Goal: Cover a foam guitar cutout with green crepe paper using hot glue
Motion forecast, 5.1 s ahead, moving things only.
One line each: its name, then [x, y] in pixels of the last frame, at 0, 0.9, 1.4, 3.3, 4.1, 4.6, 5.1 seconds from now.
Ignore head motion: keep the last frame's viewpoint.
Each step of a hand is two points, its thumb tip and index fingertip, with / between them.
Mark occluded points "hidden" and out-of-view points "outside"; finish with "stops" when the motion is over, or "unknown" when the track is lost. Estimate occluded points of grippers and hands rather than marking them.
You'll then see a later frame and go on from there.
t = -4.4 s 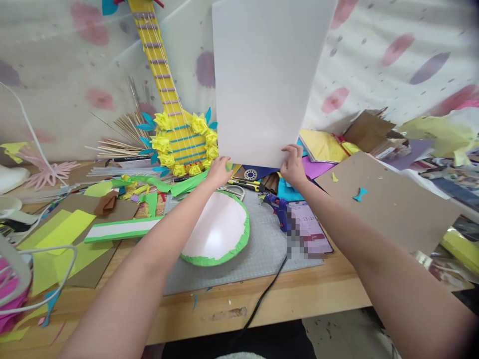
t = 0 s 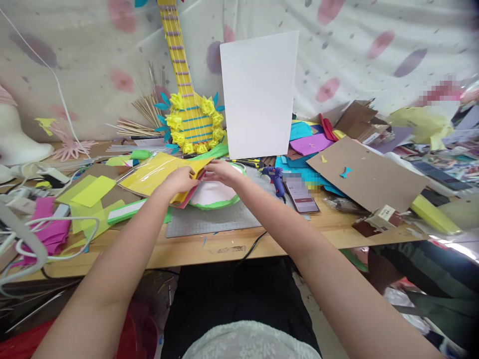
right hand: [204, 169]/[203, 165] [206, 174]/[205, 177] [206, 176]/[206, 179] [202, 181]/[204, 179] unknown

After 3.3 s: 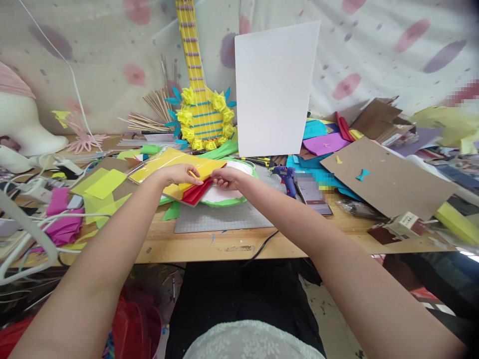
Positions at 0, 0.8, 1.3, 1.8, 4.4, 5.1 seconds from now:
red paper sheet: [196, 192] [198, 192] [199, 191] hidden [234, 177] [237, 176]
red paper sheet: hidden hidden hidden hidden [196, 178] [194, 190]
left hand: [205, 184]/[199, 179] [207, 182]/[201, 173] [204, 184]/[203, 174] [203, 181]/[200, 176] [185, 167]/[185, 164] [204, 178]/[201, 177]

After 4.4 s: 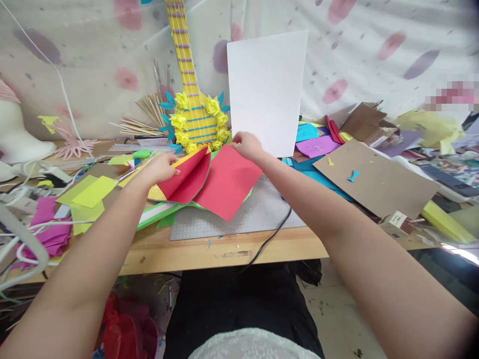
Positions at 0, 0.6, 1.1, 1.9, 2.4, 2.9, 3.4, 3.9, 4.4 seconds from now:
plastic pack of colored paper: [166, 174] [164, 176] [167, 177] [164, 176] [164, 177] [165, 175] [168, 177] [170, 175] [149, 158]
red paper sheet: [191, 183] [189, 196] [190, 197] [190, 195] [190, 194] [204, 186] [220, 177] [257, 159] [255, 171]
left hand: [179, 173]/[179, 170] [199, 183]/[196, 182] [197, 185]/[196, 181] [186, 177]/[187, 171] [192, 186]/[192, 174] [185, 186]/[191, 175] [189, 184]/[191, 175] [181, 184]/[189, 170] [120, 151]/[120, 139]
right hand: [232, 145]/[231, 144] [197, 173]/[197, 177] [202, 175]/[199, 181] unknown

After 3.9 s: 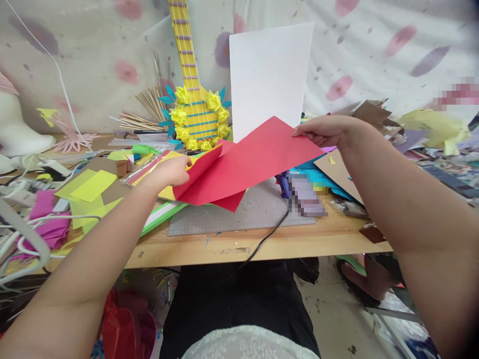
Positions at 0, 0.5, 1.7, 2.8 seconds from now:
plastic pack of colored paper: [169, 171] [148, 153] [159, 186] [152, 180]
red paper sheet: [258, 157] [255, 169] [230, 174] [230, 174]
left hand: [180, 179]/[189, 166] [119, 145]/[119, 133] [190, 199]/[189, 188] [180, 180]/[178, 182]
right hand: [289, 136]/[298, 144] [275, 136]/[271, 135] [203, 197]/[204, 187] [195, 185]/[193, 177]

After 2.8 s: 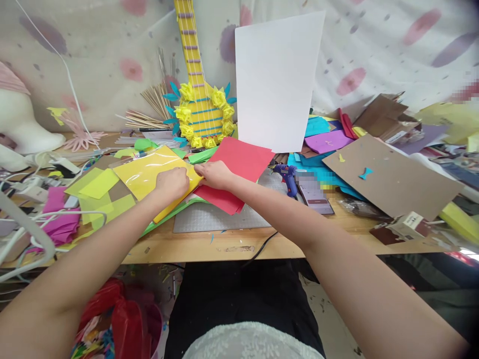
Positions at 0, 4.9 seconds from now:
white foam board: [277, 84] [369, 112]
left hand: [185, 178]/[183, 179] [202, 164]/[200, 155]
right hand: [200, 183]/[198, 175] [339, 141]/[339, 141]

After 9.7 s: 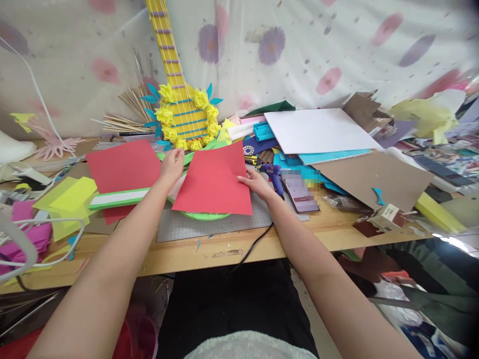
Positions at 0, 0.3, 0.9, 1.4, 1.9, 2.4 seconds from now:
green and white foam guitar cutout: [196, 209] [196, 209] [195, 211] [188, 205] [180, 131] [199, 189]
red paper sheet: [215, 181] [223, 178] [213, 182] [209, 181] [188, 102] [214, 216]
left hand: [185, 150]/[187, 149] [219, 181]/[219, 168] [171, 199]/[183, 180] [168, 203]/[180, 176] [125, 123]/[122, 120] [179, 153]/[179, 139]
right hand: [236, 177]/[235, 170] [241, 178]/[238, 172] [232, 183]/[239, 169] [243, 173]/[233, 167] [221, 158]/[223, 140] [225, 181]/[221, 182]

